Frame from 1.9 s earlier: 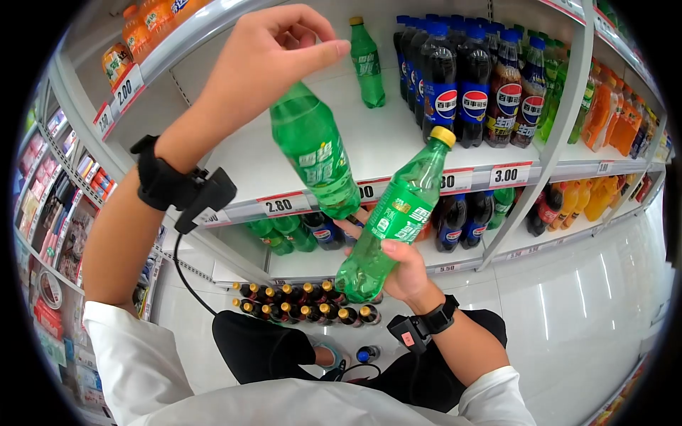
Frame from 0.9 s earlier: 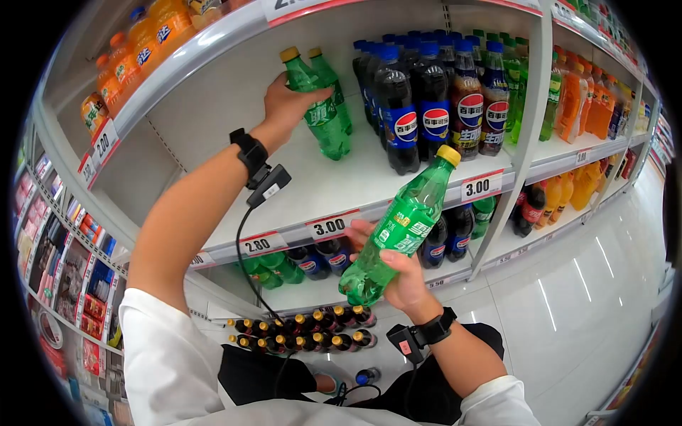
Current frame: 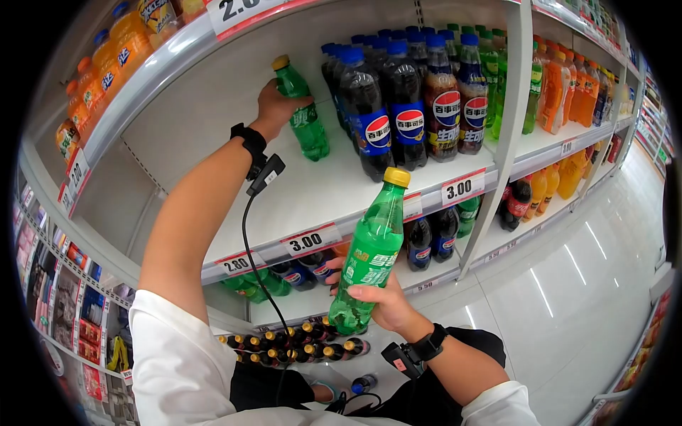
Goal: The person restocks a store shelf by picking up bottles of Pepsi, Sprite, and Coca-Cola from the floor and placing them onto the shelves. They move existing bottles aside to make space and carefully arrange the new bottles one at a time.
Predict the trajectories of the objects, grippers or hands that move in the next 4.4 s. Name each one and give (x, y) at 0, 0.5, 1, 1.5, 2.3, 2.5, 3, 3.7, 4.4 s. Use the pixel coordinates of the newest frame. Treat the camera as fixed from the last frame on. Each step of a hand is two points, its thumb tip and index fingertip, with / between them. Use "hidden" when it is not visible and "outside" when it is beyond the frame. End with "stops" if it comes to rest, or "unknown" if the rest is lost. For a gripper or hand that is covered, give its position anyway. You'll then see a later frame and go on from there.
green Sprite bottle with yellow cap: (371, 251) (364, 251) (338, 251) (276, 129) (299, 125) (299, 124) (267, 199) stops
left hand: (312, 97)/(296, 84) (316, 129)/(307, 120) (362, 256)/(343, 210) (285, 110)/(266, 97) (311, 113)/(290, 99) (312, 112)/(289, 97) (276, 182)/(268, 161) (221, 362)/(215, 360) (249, 375)/(240, 378)
right hand: (353, 288)/(341, 251) (342, 287)/(340, 257) (328, 281)/(333, 243) (386, 240)/(366, 226) (373, 246)/(353, 247) (367, 247)/(346, 250) (356, 251)/(336, 255) (326, 296)/(312, 302) (299, 307)/(297, 312)

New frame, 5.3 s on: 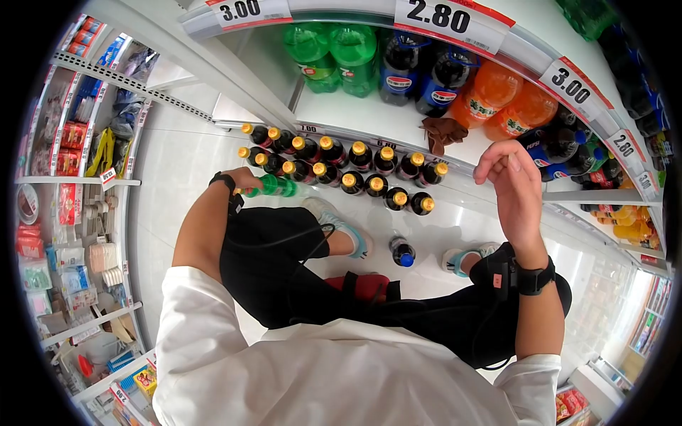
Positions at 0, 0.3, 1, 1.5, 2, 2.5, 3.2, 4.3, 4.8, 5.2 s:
green Sprite bottle with yellow cap: (263, 185) (255, 204) (218, 314) hidden outside hidden hidden hidden hidden hidden
green Sprite bottle with yellow cap: (283, 187) (278, 192) (253, 239) (376, 387) (447, 251) (624, 319) hidden hidden hidden hidden
left hand: (262, 186)/(249, 191) (262, 189)/(247, 193) (218, 207)/(192, 198) (280, 369)/(141, 346) unknown
right hand: (511, 156)/(486, 155) (501, 148)/(476, 149) (326, 230)/(323, 192) (311, 263)/(295, 190) (400, 196)/(316, 177) (570, 238)/(485, 172) (646, 279)/(642, 221) (630, 300)/(635, 247) (620, 293)/(625, 227) (621, 284)/(619, 222)

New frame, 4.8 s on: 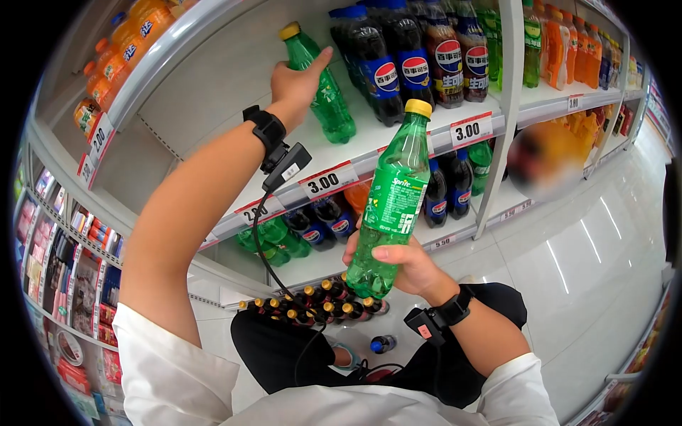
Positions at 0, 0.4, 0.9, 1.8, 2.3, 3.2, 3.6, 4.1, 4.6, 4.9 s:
green Sprite bottle with yellow cap: (393, 199) (382, 199) (353, 202) (376, 337) (402, 325) (393, 334) (391, 334) (397, 334) stops
left hand: (331, 53)/(305, 68) (351, 99)/(327, 97) (336, 128)/(334, 128) (358, 347)/(357, 316) (281, 290)/(285, 289) (282, 296)/(282, 292) (284, 297)/(285, 292) (291, 290)/(297, 287) (289, 300)/(292, 297) (292, 301)/(294, 298)
right hand: (376, 251)/(356, 219) (363, 248)/(350, 222) (330, 250)/(326, 227) (349, 328)/(354, 323) (395, 327)/(400, 317) (389, 338)/(393, 325) (388, 337)/(392, 326) (359, 279)/(359, 269) (365, 281)/(357, 269) (367, 277)/(362, 269)

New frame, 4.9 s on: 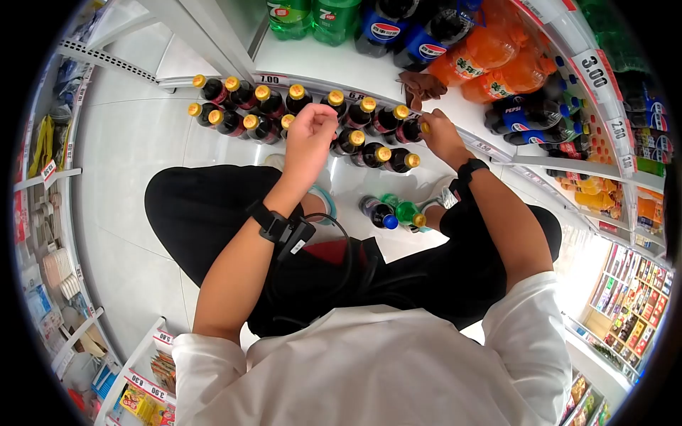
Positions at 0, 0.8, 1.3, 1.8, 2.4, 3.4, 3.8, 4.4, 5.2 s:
Coca-Cola bottle with yellow cap: (410, 130) (469, 172) (412, 145) (404, 141) hidden hidden hidden hidden hidden
left hand: (335, 114)/(337, 111) (445, 230)/(449, 174) (421, 197)/(411, 173) (414, 193)/(400, 159) (606, 154)/(582, 21) (433, 18)/(430, 2) (444, 24)/(443, 10) (438, 19)/(434, 9) (315, 136)/(312, 126)
right hand: (422, 132)/(421, 117) (532, 151)/(552, 106) (463, 122)/(451, 102) (429, 140)/(432, 107) unknown

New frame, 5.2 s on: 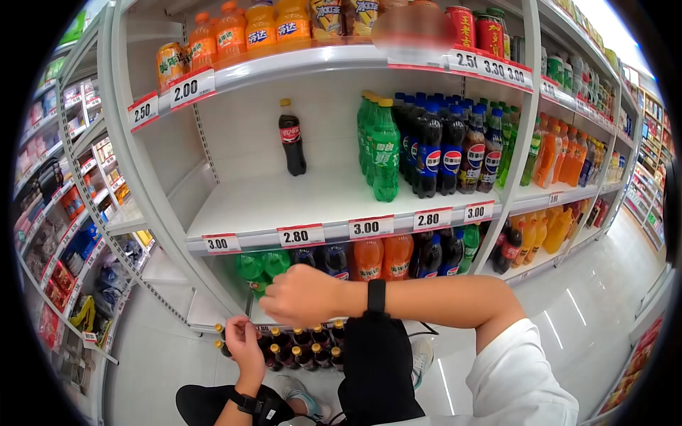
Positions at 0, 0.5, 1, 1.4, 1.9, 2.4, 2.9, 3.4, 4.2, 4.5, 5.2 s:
Coca-Cola bottle with yellow cap: (358, 352) (358, 352) (358, 352) (358, 352) (355, 350) (329, 327) (326, 321) (300, 304) (301, 143) (314, 137) (314, 135)
left hand: (249, 321)/(247, 318) (228, 291)/(228, 288) (238, 297)/(238, 292) (237, 307)/(237, 301) (260, 319)/(260, 316) (319, 354)/(311, 326) (322, 347)/(310, 329) (302, 329)/(281, 304) (269, 310)/(260, 284) (272, 305)/(265, 284) (273, 302)/(268, 287)
right hand: (273, 311)/(286, 302) (268, 285)/(273, 285) (327, 301)/(330, 300) (345, 337)/(346, 329) (357, 339)/(356, 335) (331, 297)/(330, 288) (325, 281)/(324, 273) (271, 328)/(289, 279) (288, 152)/(298, 130) (303, 142)/(315, 122) (303, 136)/(315, 118)

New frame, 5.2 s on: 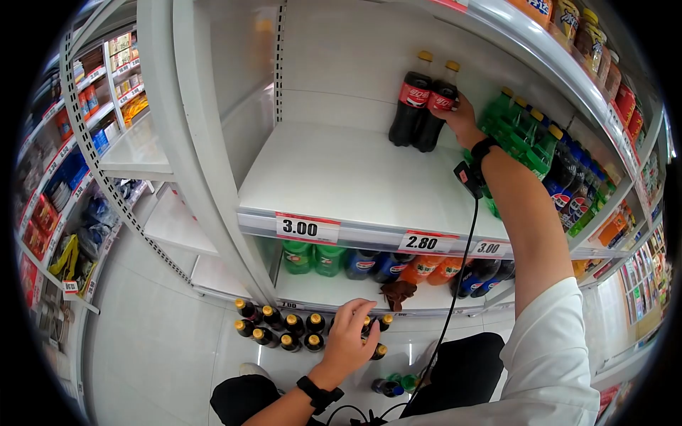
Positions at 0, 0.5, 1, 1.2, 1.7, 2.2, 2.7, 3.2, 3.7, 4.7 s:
Coca-Cola bottle with yellow cap: (437, 108) (435, 108) hidden hidden hidden hidden hidden hidden hidden (453, 224)
Coca-Cola bottle with yellow cap: (377, 351) (377, 351) (377, 351) (377, 351) (377, 351) (332, 411) (449, 372) (477, 304) (493, 290) (434, 274)
Coca-Cola bottle with yellow cap: (352, 350) (352, 350) (352, 350) (352, 350) (352, 350) (355, 361) (403, 395) (410, 388) (394, 388) (335, 386)
left hand: (377, 322)/(374, 302) (377, 322)/(375, 302) (346, 313)/(339, 298) (338, 318)/(332, 305) (316, 332)/(308, 319) (329, 333)/(324, 322) (406, 400)/(403, 353) (419, 393)/(427, 366) (394, 389)/(421, 353) (353, 372)/(374, 341)
right hand: (430, 105)/(444, 89) (434, 107)/(458, 89) (402, 349)/(403, 344) (390, 353)/(390, 340) (356, 348)/(356, 334) (370, 354)/(372, 342) (433, 374)/(438, 350) (474, 323)/(487, 305) (512, 312)/(519, 298) (417, 340)/(455, 266)

